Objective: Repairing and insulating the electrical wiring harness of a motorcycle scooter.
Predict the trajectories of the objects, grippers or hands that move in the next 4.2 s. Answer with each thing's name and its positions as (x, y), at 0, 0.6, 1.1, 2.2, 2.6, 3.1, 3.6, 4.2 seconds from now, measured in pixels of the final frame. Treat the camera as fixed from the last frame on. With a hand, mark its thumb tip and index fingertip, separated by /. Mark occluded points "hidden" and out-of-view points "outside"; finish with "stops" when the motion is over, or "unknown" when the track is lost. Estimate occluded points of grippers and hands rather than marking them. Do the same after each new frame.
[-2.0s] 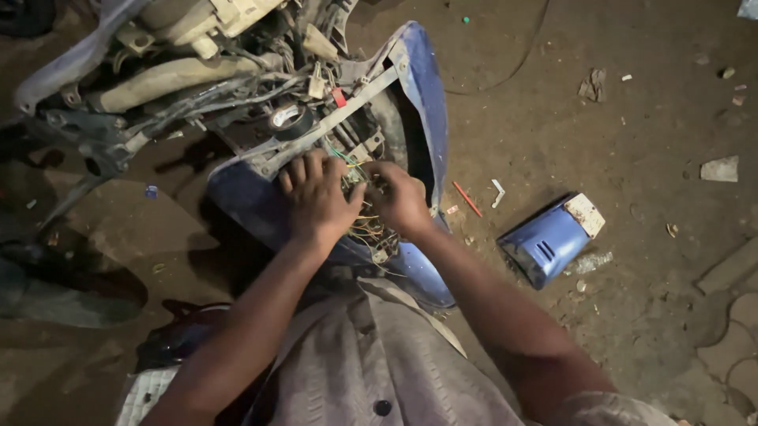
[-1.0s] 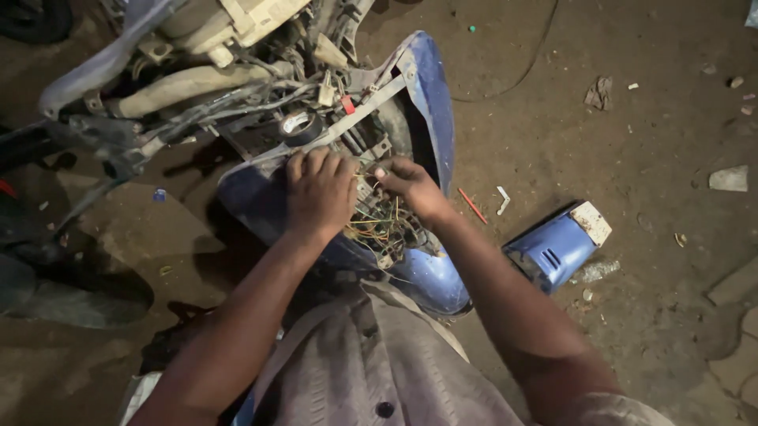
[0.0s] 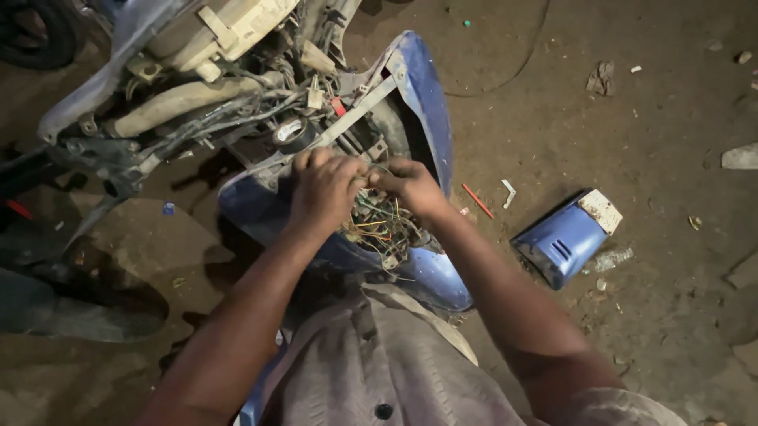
black electrical tape roll: (293, 134) (293, 134) (293, 134) (310, 157) (350, 213) (361, 234) (389, 278) (370, 281)
bundle of colored wires: (377, 217) (374, 219) (375, 216) (364, 196) stops
left hand: (363, 183)/(363, 169) (362, 179)/(361, 176) (360, 182)/(362, 177) (305, 184)/(291, 165) (340, 259)/(325, 219) (367, 270)/(354, 261) (389, 326)/(374, 286) (381, 327)/(362, 295)
right hand: (373, 178)/(371, 177) (375, 188)/(378, 179) (376, 182)/(376, 170) (366, 185)/(368, 154) (351, 261)/(364, 171) (378, 281)/(390, 224) (431, 300)/(431, 252) (407, 298)/(414, 296)

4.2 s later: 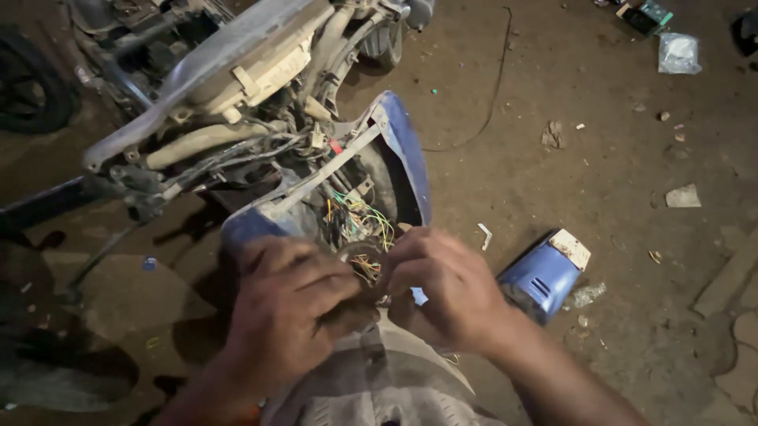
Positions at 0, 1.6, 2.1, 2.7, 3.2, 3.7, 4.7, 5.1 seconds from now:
black electrical tape roll: (361, 267) hidden hidden (262, 168) (281, 170) (288, 177) stops
short strip of black tape: hidden hidden hidden hidden (431, 266) (402, 236) (387, 208) (368, 231)
left hand: (371, 316)/(354, 287) (75, 373)/(83, 345) unknown
right hand: (392, 287)/(398, 277) (310, 360)/(314, 308) unknown

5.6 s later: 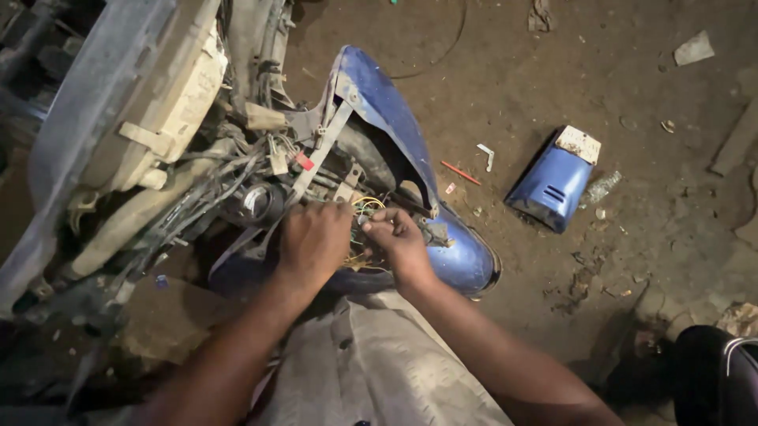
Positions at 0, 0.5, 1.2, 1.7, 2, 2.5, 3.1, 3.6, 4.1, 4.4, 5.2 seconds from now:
bundle of colored wires: (361, 233) (361, 234) (356, 239) (362, 248) (357, 254) (354, 256) (360, 253) (351, 254) stops
short strip of black tape: (364, 220) (362, 216) (359, 220) (371, 219) (378, 216) (360, 214) (368, 206) (354, 211) stops
left hand: (341, 217)/(341, 217) (350, 217)/(350, 211) (355, 219)/(351, 212) (351, 223)/(358, 221) (353, 215)/(353, 213) (348, 220)/(347, 215) (344, 215)/(345, 219) (338, 216)/(339, 211) stops
right hand: (369, 228)/(377, 220) (368, 217)/(380, 214) (365, 219)/(380, 210) (380, 217)/(388, 225) (394, 214)/(394, 212) (369, 214)/(376, 197) (378, 205)/(390, 194) (364, 234)/(362, 205) (359, 231)/(357, 206) (364, 228)/(357, 218) (358, 214)/(366, 209)

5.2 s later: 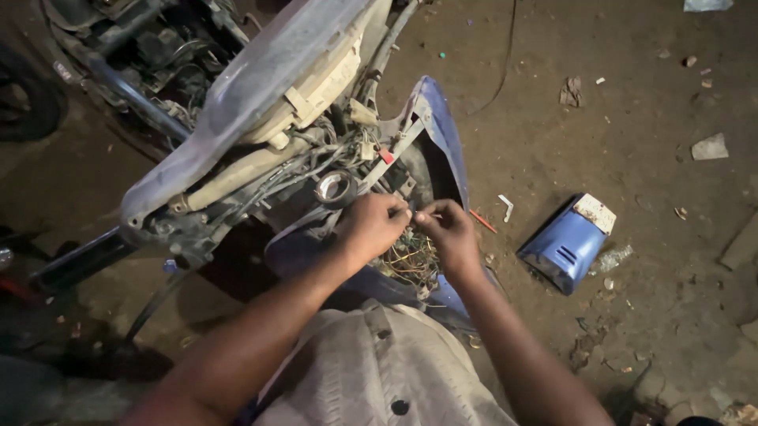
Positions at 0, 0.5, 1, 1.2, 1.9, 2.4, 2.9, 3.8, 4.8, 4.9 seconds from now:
bundle of colored wires: (410, 251) (406, 254) (410, 249) (409, 249) (409, 246) (412, 251) (413, 248) (413, 238) (405, 230) (402, 228)
left hand: (408, 213)/(404, 211) (402, 216)/(398, 207) (394, 217)/(404, 194) (401, 219)/(408, 209) (403, 208)/(403, 196) (405, 222)/(398, 217) (403, 224)/(402, 223) (393, 235)/(400, 231) (388, 237)/(381, 205) (382, 238)/(382, 205)
right hand: (418, 217)/(424, 214) (411, 218)/(415, 214) (416, 216)/(410, 211) (418, 212)/(412, 209) (411, 221)/(424, 210) (413, 226)/(426, 215) (414, 223)/(414, 220) (443, 221)/(442, 219) (403, 257)/(424, 216) (415, 243)/(423, 218)

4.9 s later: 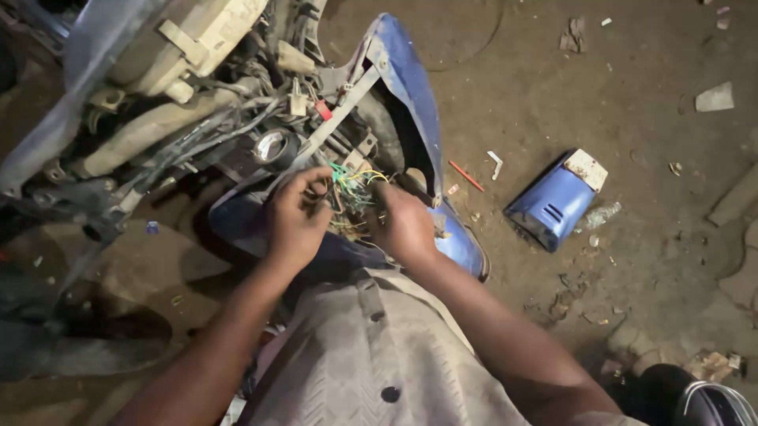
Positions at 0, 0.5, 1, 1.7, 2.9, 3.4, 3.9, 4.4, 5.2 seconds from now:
bundle of colored wires: (352, 198) (355, 203) (356, 204) (359, 209) (357, 212) (350, 216) (353, 217) (349, 213) (343, 206)
left hand: (330, 207)/(328, 173) (328, 213)/(318, 158) (341, 213)/(339, 195) (358, 214)/(352, 195) (334, 219)/(321, 205) (332, 220)/(319, 207) (323, 227)/(324, 213) (320, 236)/(326, 208) (340, 218)/(335, 203)
right hand: (367, 214)/(375, 187) (374, 210)/(374, 199) (367, 224)/(365, 215) (377, 169)/(378, 170) (374, 180)/(375, 172) (360, 218)/(369, 177) (359, 187)/(347, 177) (381, 203)/(379, 199) (352, 223)/(355, 212)

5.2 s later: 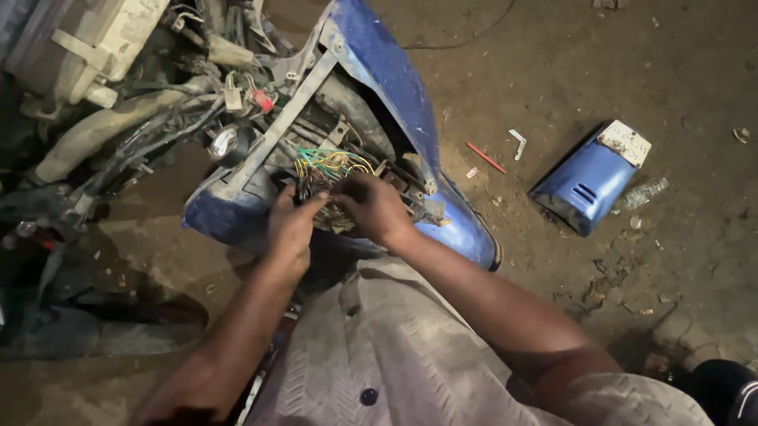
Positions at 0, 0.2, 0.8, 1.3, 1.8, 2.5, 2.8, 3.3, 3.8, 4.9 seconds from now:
black electrical tape roll: (229, 144) (229, 144) (229, 144) (229, 144) (229, 144) (229, 144) (229, 144) (229, 144) (229, 144) (235, 160)
bundle of colored wires: (328, 183) (328, 184) (332, 184) (334, 190) (334, 197) (347, 199) (344, 197) (340, 190) (337, 183) (339, 229)
left hand: (325, 196)/(320, 181) (328, 194)/(321, 181) (331, 200)/(326, 184) (329, 201)/(325, 183) (325, 194)/(322, 180) (325, 196)/(319, 181) (320, 192)/(323, 185) (320, 186)/(332, 179) (322, 192)/(302, 161) (304, 240)/(288, 223)
right hand: (337, 200)/(341, 189) (338, 199)/(338, 189) (340, 198)/(346, 181) (355, 199)/(350, 175) (328, 187)/(319, 134) (325, 185)/(314, 156) (340, 157)/(322, 146) (347, 187)/(345, 165) (345, 188)/(343, 179) (282, 188)/(249, 181)

